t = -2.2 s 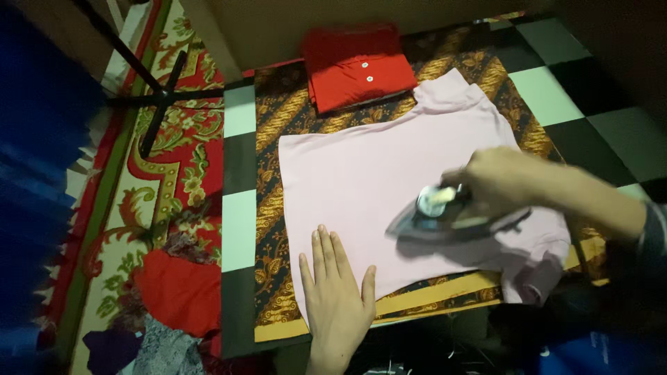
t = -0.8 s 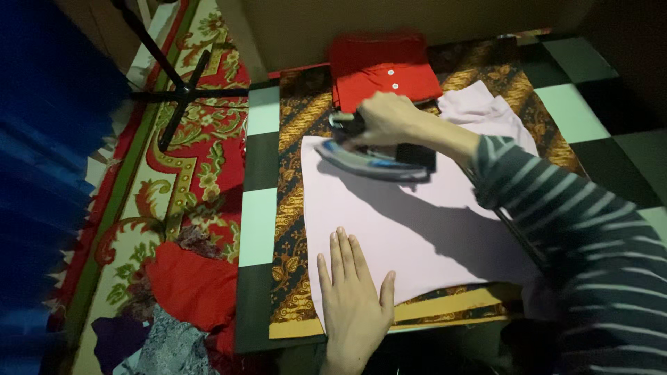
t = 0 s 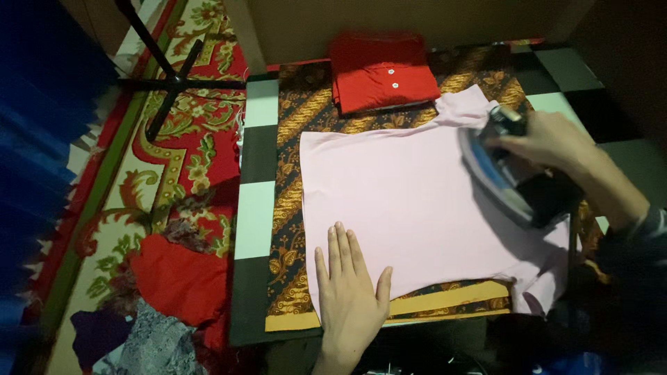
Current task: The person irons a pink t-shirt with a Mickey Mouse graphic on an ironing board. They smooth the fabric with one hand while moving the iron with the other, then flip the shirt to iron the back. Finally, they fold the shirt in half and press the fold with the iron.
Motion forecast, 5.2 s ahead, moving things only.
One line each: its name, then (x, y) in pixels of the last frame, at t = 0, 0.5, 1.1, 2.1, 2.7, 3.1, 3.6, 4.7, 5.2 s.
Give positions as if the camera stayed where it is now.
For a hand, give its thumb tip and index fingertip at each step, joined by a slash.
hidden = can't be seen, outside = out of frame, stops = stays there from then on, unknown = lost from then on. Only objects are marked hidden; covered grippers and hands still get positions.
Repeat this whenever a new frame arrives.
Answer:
black and silver iron: (513, 175) (489, 127) (481, 134) (488, 120) (477, 119) (497, 126) (521, 176) (365, 150) (376, 152)
right hand: (489, 148)/(512, 151) (471, 97)/(499, 109) (459, 104)/(489, 112) (471, 92)/(486, 98) (454, 93)/(483, 100) (480, 95)/(510, 97) (500, 154)/(519, 144) (336, 148)/(343, 115) (348, 157)/(352, 122)

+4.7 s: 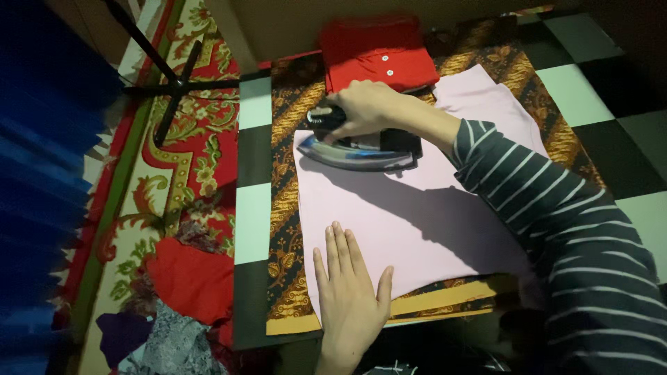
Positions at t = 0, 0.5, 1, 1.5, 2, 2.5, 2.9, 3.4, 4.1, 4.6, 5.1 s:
black and silver iron: (360, 145) (371, 146) (480, 141) (483, 214) (462, 237) (411, 238) (371, 181) (390, 250) (436, 242) (412, 248) (405, 190)
left hand: (388, 267)/(343, 232) (388, 266)/(343, 231) (386, 267)/(342, 231) (380, 264)/(340, 229) (381, 268)/(338, 235) (342, 286)/(306, 259) (344, 285)/(305, 257) (357, 290)/(296, 259) (375, 297)/(298, 258) (371, 291)/(301, 255) (374, 296)/(325, 253)
right hand: (329, 144)/(335, 110) (341, 153)/(345, 117) (459, 146)/(465, 119) (483, 225)/(474, 195) (463, 249)/(452, 212) (408, 249)/(403, 210) (343, 187)/(359, 154) (398, 253)/(382, 220) (436, 253)/(435, 220) (413, 262)/(405, 221) (385, 196)/(402, 159)

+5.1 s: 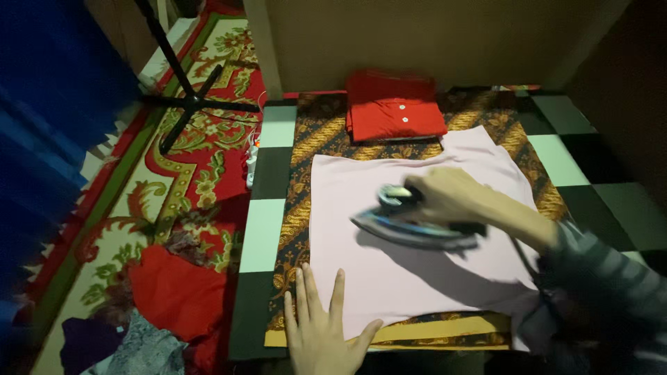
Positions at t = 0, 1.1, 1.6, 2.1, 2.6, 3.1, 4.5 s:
black and silver iron: (417, 222) (485, 220) (401, 291) (503, 261) (397, 298) (502, 245) (463, 211)
left hand: (378, 320)/(337, 270) (354, 308)/(319, 271) (366, 319)/(311, 273) (371, 317)/(311, 274) (382, 335)/(308, 270) (348, 317)/(307, 281) (415, 308)/(379, 262)
right hand: (398, 224)/(416, 193) (472, 229)/(471, 206) (410, 298)/(396, 261) (495, 273)/(493, 250) (401, 311)/(394, 269) (489, 251)/(487, 223) (444, 214)/(457, 183)

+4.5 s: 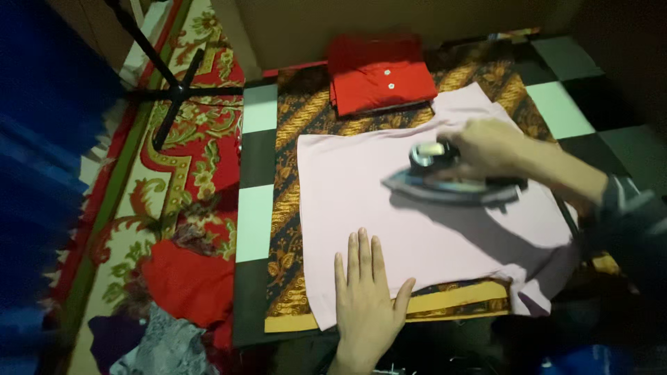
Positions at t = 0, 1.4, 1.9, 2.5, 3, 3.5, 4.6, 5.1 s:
black and silver iron: (453, 179) (496, 139) (628, 93) (637, 100) (637, 100) (637, 100) (627, 96) (442, 253)
left hand: (410, 282)/(370, 241) (410, 287)/(368, 246) (370, 325)/(361, 274) (311, 141)/(310, 130) (291, 137)/(287, 141) (321, 179)/(310, 142) (349, 308)/(315, 269) (329, 301)/(314, 273)
right hand: (435, 184)/(446, 151) (493, 120)/(494, 99) outside/(650, 108) (547, 34)/(562, 7) (444, 132)/(443, 105) (450, 148)/(451, 112) (639, 114)/(635, 113) (434, 255)/(442, 224)

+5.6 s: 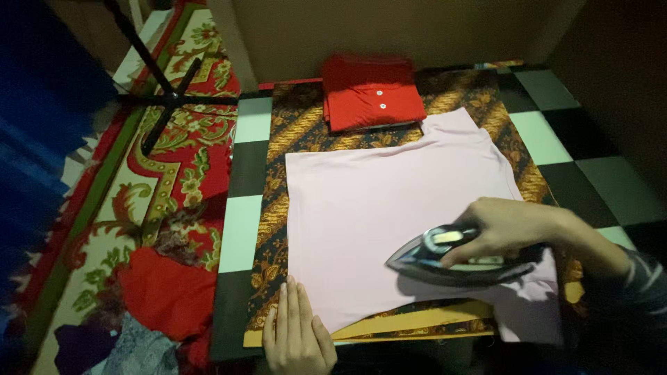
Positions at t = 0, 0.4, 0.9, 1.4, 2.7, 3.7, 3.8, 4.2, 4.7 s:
black and silver iron: (461, 257) (411, 275) (498, 198) (503, 185) (423, 237) (385, 276) (404, 266) (492, 238) (482, 249)
right hand: (448, 266)/(461, 255) (399, 289)/(405, 269) (458, 166)/(488, 187) (466, 154)/(495, 139) (408, 253)/(401, 220) (383, 287)/(375, 247) (397, 279)/(392, 241) (471, 241)/(475, 217) (462, 256)/(452, 223)

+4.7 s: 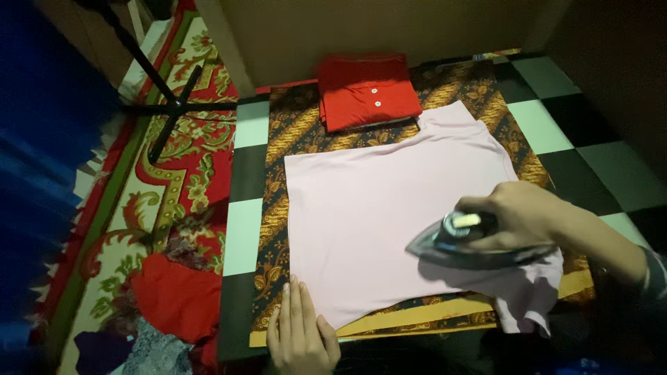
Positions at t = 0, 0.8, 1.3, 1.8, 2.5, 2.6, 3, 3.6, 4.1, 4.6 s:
black and silver iron: (477, 242) (462, 237) (419, 260) (424, 205) (397, 260) (377, 270) (443, 213) (420, 270) (457, 224) (581, 149)
right hand: (463, 249)/(452, 217) (454, 250)/(448, 214) (419, 275)/(406, 239) (397, 204)/(403, 172) (395, 273)/(389, 236) (378, 280)/(369, 239) (417, 216)/(424, 186) (421, 283)/(405, 241) (437, 229)/(445, 200) (615, 139)/(615, 152)

